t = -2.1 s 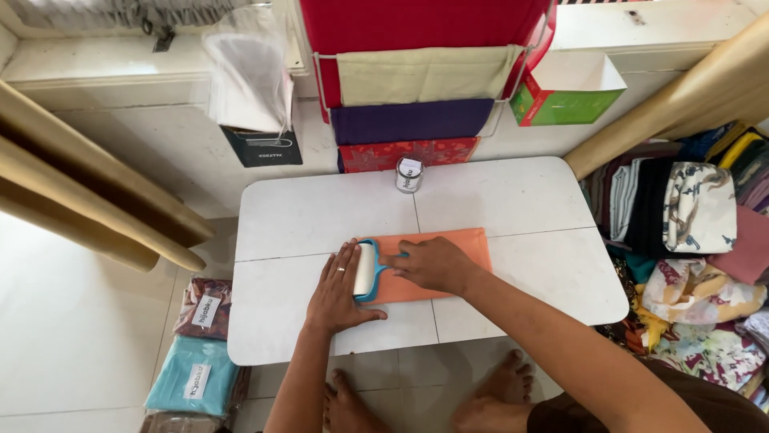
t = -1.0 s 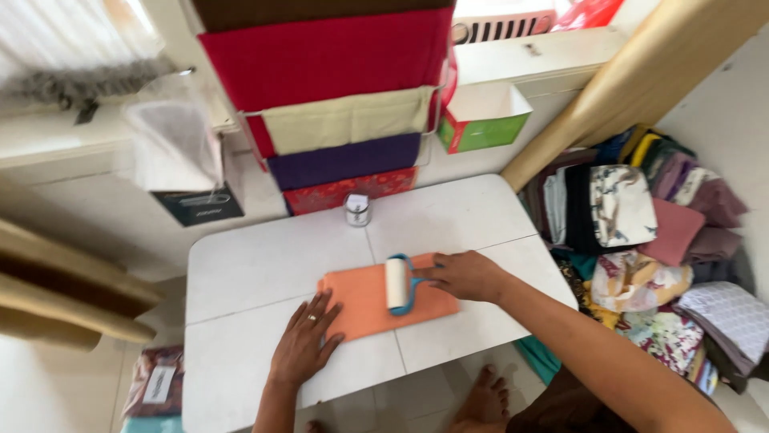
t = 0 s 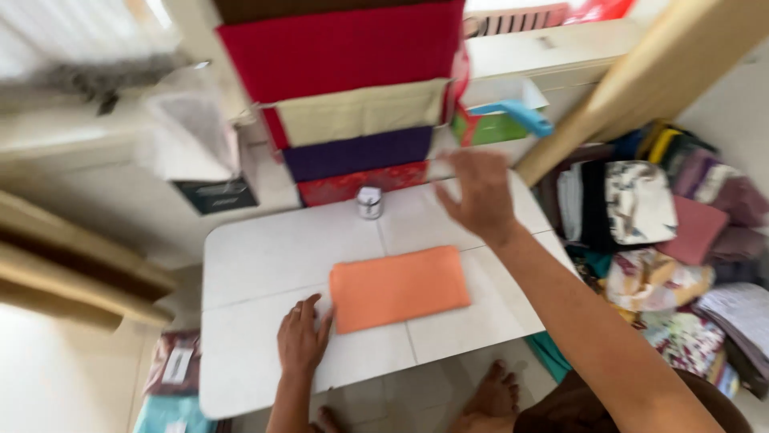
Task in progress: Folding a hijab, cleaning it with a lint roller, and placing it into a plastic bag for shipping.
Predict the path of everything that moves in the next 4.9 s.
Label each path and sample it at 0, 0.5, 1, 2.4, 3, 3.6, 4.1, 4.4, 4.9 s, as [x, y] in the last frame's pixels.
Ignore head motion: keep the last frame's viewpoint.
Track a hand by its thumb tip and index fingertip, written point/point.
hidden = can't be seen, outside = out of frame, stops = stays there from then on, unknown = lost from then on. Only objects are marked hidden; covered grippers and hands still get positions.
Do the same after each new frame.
orange hijab: [399, 289] [403, 291] [427, 283] [381, 298] stops
blue lint roller: [509, 114] [509, 114] [509, 114] [509, 114] [509, 114] [499, 121] [392, 269] [402, 296] [415, 321]
left hand: [330, 312]/[319, 299] [361, 325]/[341, 326] [443, 315]/[434, 303] [373, 308]/[368, 283] [391, 317]/[371, 274] [357, 319]/[354, 291] [361, 319]/[357, 299] [362, 320]/[358, 300] [347, 323]/[356, 296]
right hand: [433, 184]/[444, 161] [343, 276]/[320, 289] [416, 247]/[421, 255] [387, 286]/[395, 250] [426, 208]/[459, 176] [508, 171]/[514, 136] [401, 295]/[403, 270] [408, 323]/[410, 294] [425, 352]/[425, 321]

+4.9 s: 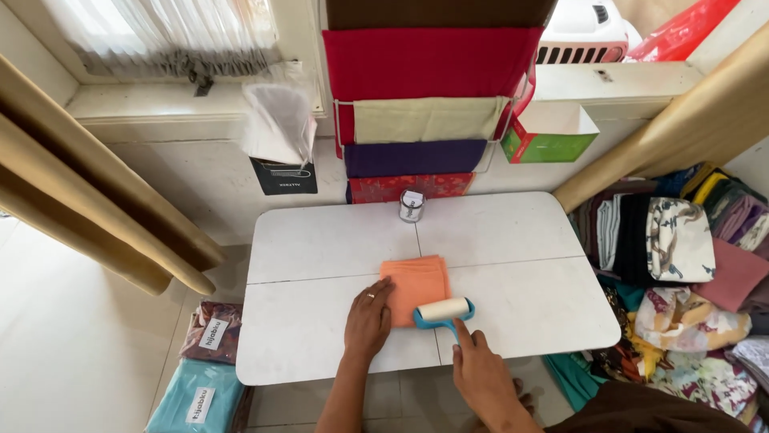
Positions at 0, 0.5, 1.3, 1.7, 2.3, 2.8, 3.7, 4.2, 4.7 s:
orange hijab: [415, 289] [415, 289] [415, 289] [415, 289] [415, 289] [415, 289] [415, 289] [422, 293] [478, 305]
blue lint roller: [446, 315] [394, 268] [562, 137] stops
clear plastic bag: [276, 113] [276, 113] [276, 113] [276, 113] [187, 151] [352, 265] [388, 301] [349, 297] [349, 297]
left hand: [380, 308]/[392, 285] [353, 302]/[357, 275] [386, 297]/[377, 282] [347, 254]/[334, 244] [170, 202]/[180, 204] [389, 296]/[384, 283] [340, 318]/[329, 302] [297, 320]/[290, 297] [339, 303]/[326, 278]
right hand: [453, 345]/[455, 317] [397, 299]/[400, 270] [548, 138]/[585, 110] [391, 304]/[388, 272] [394, 306]/[392, 273] [416, 258]/[382, 252] [416, 249]/[412, 236] [429, 296]/[427, 268] [484, 292]/[487, 288]

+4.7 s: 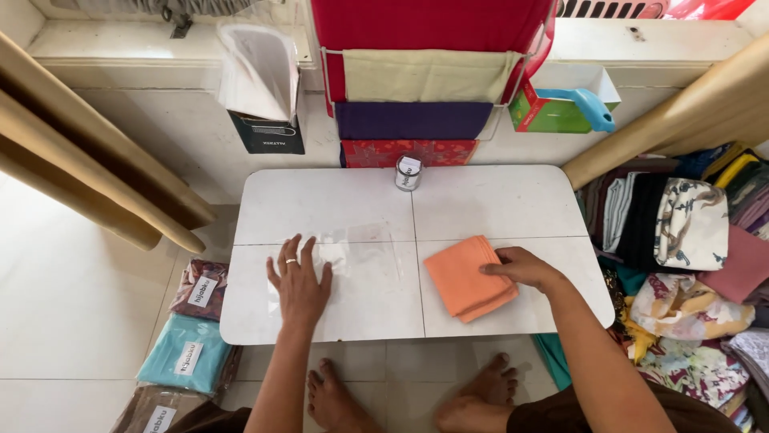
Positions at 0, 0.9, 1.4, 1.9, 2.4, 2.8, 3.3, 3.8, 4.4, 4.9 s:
orange hijab: [470, 278] [435, 286] [438, 297] [422, 307] [426, 284] [452, 268] [451, 267] [447, 288] [432, 310] [426, 287]
left hand: [328, 268]/[314, 241] [411, 292]/[406, 250] [409, 289]/[411, 275] [405, 291]/[415, 278] [407, 261]/[402, 258] [421, 276]/[394, 244] [453, 298]/[421, 257] [381, 288]/[377, 272] [375, 276]/[377, 276] [378, 278]/[381, 277]
right hand: [477, 266]/[482, 261] [448, 294]/[439, 256] [455, 291]/[453, 273] [429, 363]/[420, 260] [412, 314]/[419, 252] [449, 279]/[440, 253] [443, 265]/[437, 252] [443, 297]/[428, 275] [439, 322]/[421, 303] [425, 301]/[416, 271]

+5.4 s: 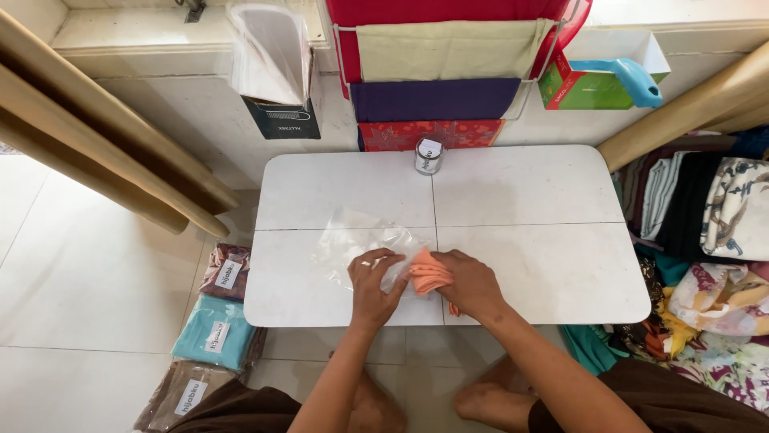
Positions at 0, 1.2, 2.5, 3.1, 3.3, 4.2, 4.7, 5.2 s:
orange hijab: [433, 274] [441, 274] [434, 279] [433, 266] [430, 269] [429, 266] [430, 257] [423, 256]
clear plastic bag: [367, 248] [402, 237] [390, 270] [404, 253] [394, 254] [413, 262] [410, 252] [407, 258]
left hand: [405, 271]/[403, 259] [356, 262]/[375, 258] [410, 270]/[429, 267] [414, 266]/[419, 247] [417, 260]/[421, 253] [396, 260]/[420, 248] [408, 265]/[418, 252] [396, 260]/[422, 249]
right hand: [434, 289]/[429, 260] [442, 291]/[446, 264] [430, 302]/[453, 236] [438, 287]/[459, 225] [435, 287]/[450, 234] [448, 263]/[457, 232] [430, 273]/[440, 256] [422, 261]/[429, 246]

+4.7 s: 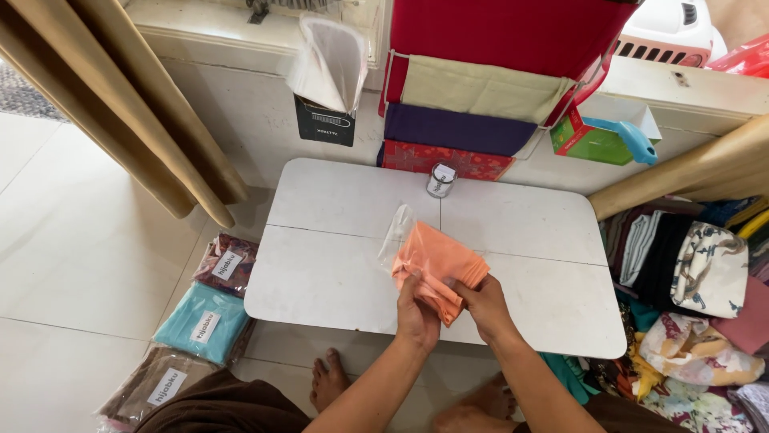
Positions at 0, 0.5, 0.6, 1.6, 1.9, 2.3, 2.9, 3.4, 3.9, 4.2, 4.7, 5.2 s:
orange hijab: [439, 268] [436, 264] [434, 261] [421, 268] [422, 268] [430, 274] [435, 281] [452, 284] [443, 289] [450, 287] [448, 262] [415, 275]
clear plastic bag: [425, 259] [429, 259] [428, 256] [407, 251] [400, 250] [419, 253] [423, 261] [444, 265] [422, 265] [426, 267] [434, 244] [413, 264]
left hand: [418, 272]/[425, 263] [412, 264]/[434, 259] [412, 263]/[432, 255] [378, 256]/[427, 248] [395, 257]/[433, 253] [386, 262]/[437, 283] [434, 266]/[435, 263] [404, 264]/[398, 258] [416, 259]/[375, 265] [444, 271]/[427, 240] [449, 275]/[426, 240] [368, 258]/[410, 272]
right hand: [438, 282]/[446, 269] [436, 267]/[441, 256] [442, 265]/[444, 253] [440, 295]/[439, 290] [452, 292]/[440, 282] [439, 318]/[421, 281] [417, 353]/[421, 277] [460, 302]/[471, 259] [451, 288]/[435, 283] [451, 289]/[427, 274] [451, 277]/[446, 294] [372, 330]/[405, 261]

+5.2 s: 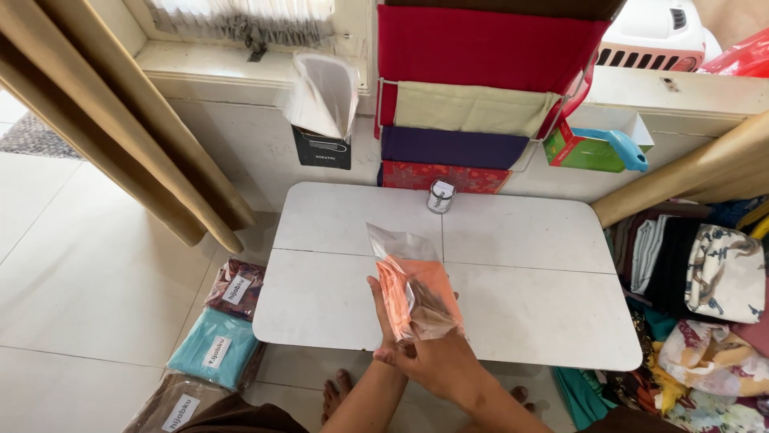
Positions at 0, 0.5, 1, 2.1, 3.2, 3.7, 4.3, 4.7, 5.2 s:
orange hijab: [416, 292] [412, 284] [412, 272] [394, 274] [386, 275] stops
clear plastic bag: [413, 281] [412, 287] [417, 289] [400, 311] [392, 299] [394, 304] [409, 298] stops
left hand: [370, 277]/[412, 290] [376, 291]/[409, 265] [367, 337]/[376, 285] [388, 278]/[382, 248] [345, 309]/[361, 282] [373, 332]/[377, 325] [442, 364]/[429, 333] [415, 353]/[414, 325] [421, 362]/[424, 343]
right hand: [375, 350]/[406, 279] [362, 344]/[395, 281] [365, 353]/[397, 282] [395, 268]/[397, 240] [456, 307]/[430, 286] [440, 317]/[432, 313] [471, 309]/[466, 309] [472, 282]/[464, 271] [440, 192]/[446, 186]

